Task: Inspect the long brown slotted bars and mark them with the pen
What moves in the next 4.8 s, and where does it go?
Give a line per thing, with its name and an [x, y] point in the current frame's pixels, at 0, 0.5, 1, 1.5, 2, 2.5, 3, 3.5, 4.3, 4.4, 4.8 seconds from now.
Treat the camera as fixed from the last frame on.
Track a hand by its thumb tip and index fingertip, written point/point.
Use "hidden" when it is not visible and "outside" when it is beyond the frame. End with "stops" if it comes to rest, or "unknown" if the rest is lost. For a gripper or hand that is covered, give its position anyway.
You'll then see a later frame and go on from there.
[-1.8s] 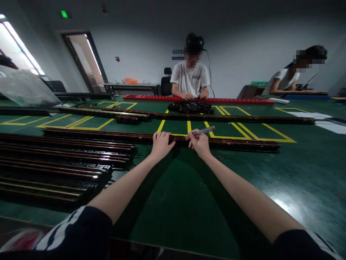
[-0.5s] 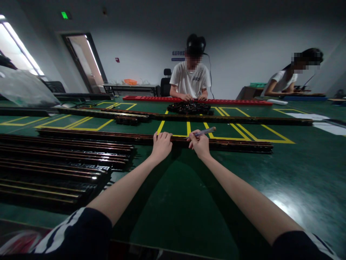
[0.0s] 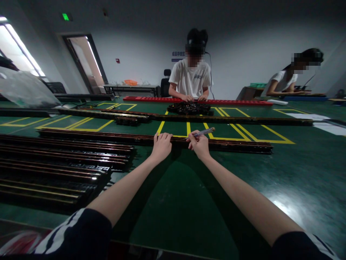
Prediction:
long brown slotted bars: [152, 140] [150, 141] [147, 140] [148, 140] [148, 140] [148, 140] [148, 140] [148, 140] [144, 140] stops

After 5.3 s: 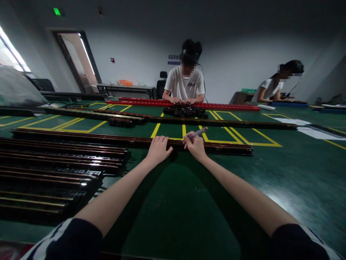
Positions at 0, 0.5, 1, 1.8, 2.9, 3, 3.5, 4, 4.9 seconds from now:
long brown slotted bars: [135, 142] [135, 141] [135, 142] [134, 142] [129, 141] [129, 141] [129, 141] [129, 141] [126, 141]

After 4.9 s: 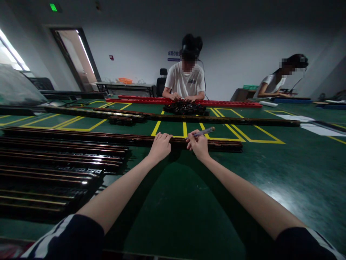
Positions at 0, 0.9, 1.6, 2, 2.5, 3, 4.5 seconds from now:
long brown slotted bars: [126, 139] [125, 139] [121, 138] [121, 139] [120, 138] [118, 138] [117, 139]

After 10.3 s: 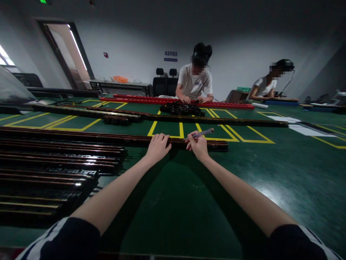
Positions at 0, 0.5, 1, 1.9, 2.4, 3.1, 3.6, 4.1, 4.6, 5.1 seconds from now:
long brown slotted bars: [104, 139] [105, 138] [106, 139] [105, 139] [104, 139] [99, 138] stops
grey marker pen: [200, 135] [203, 135] [204, 135] stops
right hand: [187, 133]/[188, 138] [190, 135]/[191, 139] [192, 134]/[192, 138] stops

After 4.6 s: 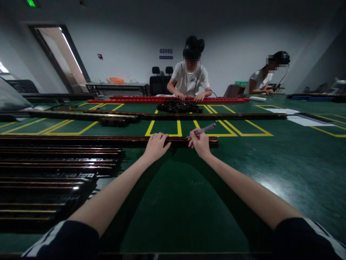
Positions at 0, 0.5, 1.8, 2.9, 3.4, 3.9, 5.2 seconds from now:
long brown slotted bars: [93, 141] [93, 141] [85, 140] [81, 140] [80, 140] [79, 140] [77, 140]
left hand: [170, 142]/[168, 136] [169, 142]/[168, 136] [164, 141]/[167, 135] [161, 141]/[168, 136] [161, 141]/[168, 136] [167, 142]/[168, 136] [167, 141]/[166, 137]

